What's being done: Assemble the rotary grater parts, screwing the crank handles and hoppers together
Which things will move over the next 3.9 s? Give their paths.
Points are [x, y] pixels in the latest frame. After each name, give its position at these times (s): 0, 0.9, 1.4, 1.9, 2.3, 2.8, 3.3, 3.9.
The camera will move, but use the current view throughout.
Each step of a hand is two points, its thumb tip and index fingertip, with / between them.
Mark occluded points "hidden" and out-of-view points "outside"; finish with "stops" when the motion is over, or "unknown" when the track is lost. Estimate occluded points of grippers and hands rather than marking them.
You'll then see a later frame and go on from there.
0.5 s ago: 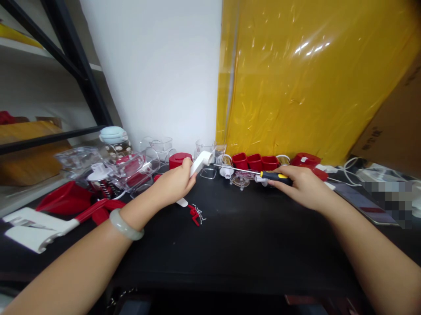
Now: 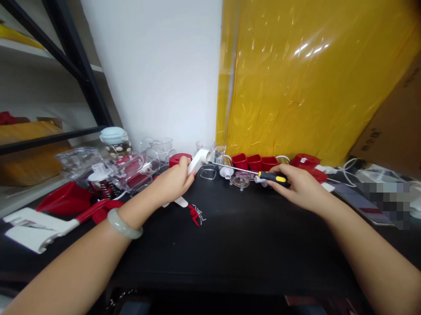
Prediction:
right hand: [269, 182]/[269, 177] [271, 180]/[269, 174] [271, 180]/[267, 175] [270, 181]/[267, 173] [269, 180]/[269, 176] [270, 180]/[267, 168] [271, 181]/[267, 176] [276, 178]/[268, 170]

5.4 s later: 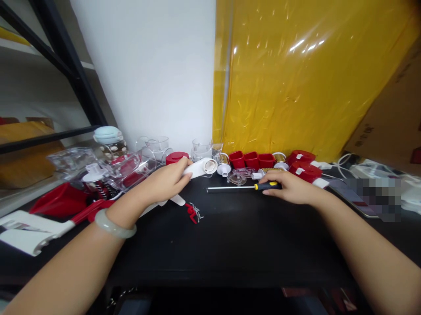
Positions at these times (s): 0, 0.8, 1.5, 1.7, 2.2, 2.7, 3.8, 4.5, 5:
white plastic crank handle: [195, 170] [197, 173] [198, 175] [198, 175] [198, 175] [200, 180] [191, 165] [191, 167] [191, 168]
black and yellow screwdriver: [254, 186] [253, 185] [253, 185] [253, 185] [253, 185] [254, 185] [266, 173] [259, 173] [258, 174]
right hand: [263, 193]/[259, 188] [261, 192]/[258, 187] [262, 193]/[258, 188] [262, 192]/[258, 187] [262, 193]/[259, 187] [262, 192]/[259, 187] [276, 180]/[271, 173] [270, 183]/[264, 174] [269, 182]/[263, 174]

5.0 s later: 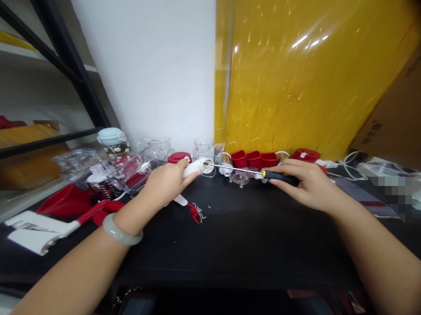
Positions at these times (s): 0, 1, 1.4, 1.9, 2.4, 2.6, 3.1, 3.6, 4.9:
white plastic crank handle: [193, 168] [195, 171] [195, 171] [193, 169] [191, 170] [190, 169] [188, 167] [186, 170] [190, 176]
black and yellow screwdriver: [261, 173] [256, 175] [261, 169] [258, 156] [248, 161] [246, 161] [244, 166] [247, 169] [250, 170]
left hand: [198, 173]/[186, 168] [199, 176]/[184, 173] [199, 175]/[187, 175] [198, 174]/[187, 175] [196, 174]/[184, 174] [194, 174]/[182, 173] [190, 172]/[178, 169] [192, 173]/[181, 172] [196, 179]/[184, 182]
right hand: [273, 182]/[266, 174] [270, 181]/[268, 167] [272, 177]/[271, 164] [281, 154]/[269, 153] [261, 162]/[271, 164] [260, 164]/[270, 163] [261, 169]/[263, 165] [270, 173]/[260, 169] [266, 177]/[264, 165]

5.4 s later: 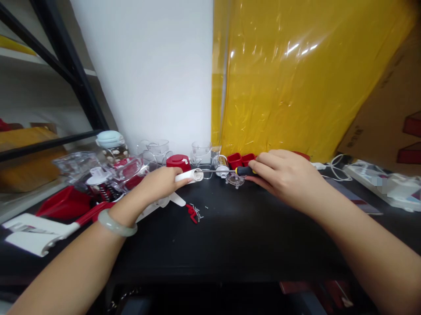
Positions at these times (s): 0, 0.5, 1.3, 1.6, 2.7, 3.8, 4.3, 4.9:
black and yellow screwdriver: [236, 171] [235, 169] [240, 168] [240, 169] [241, 173] [243, 171] stops
right hand: [250, 175]/[253, 170] [255, 171]/[247, 172] [258, 172]/[255, 165] [267, 175]/[251, 169] [264, 180]/[253, 170] [260, 171]/[264, 163] [264, 173]/[261, 161] [268, 177]/[258, 170]

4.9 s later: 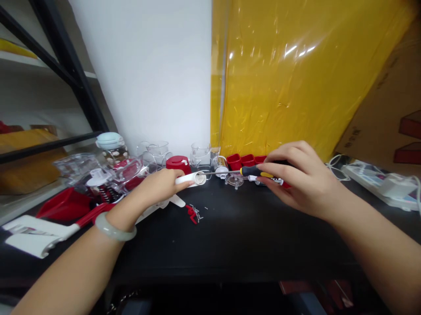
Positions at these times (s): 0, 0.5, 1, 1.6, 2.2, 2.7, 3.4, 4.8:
right hand: [266, 177]/[256, 171] [265, 173]/[261, 164] [276, 171]/[261, 167] [253, 183]/[247, 165] [265, 166]/[256, 168] [264, 172]/[261, 170] [262, 175]/[271, 175] [256, 174]/[264, 173]

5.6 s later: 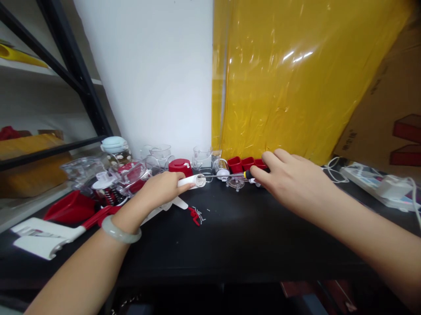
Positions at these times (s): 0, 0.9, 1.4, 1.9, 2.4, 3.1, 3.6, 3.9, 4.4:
black and yellow screwdriver: [243, 174] [244, 177] [244, 176] [246, 174] [248, 175] [247, 164] [208, 168] [202, 173] [199, 178]
right hand: [265, 174]/[261, 175] [267, 175]/[260, 175] [255, 182]/[266, 176] [269, 173]/[259, 171] [274, 172]/[265, 170] [244, 179]/[249, 181] [208, 181]/[209, 179] [209, 182]/[207, 180] [211, 183]/[209, 183]

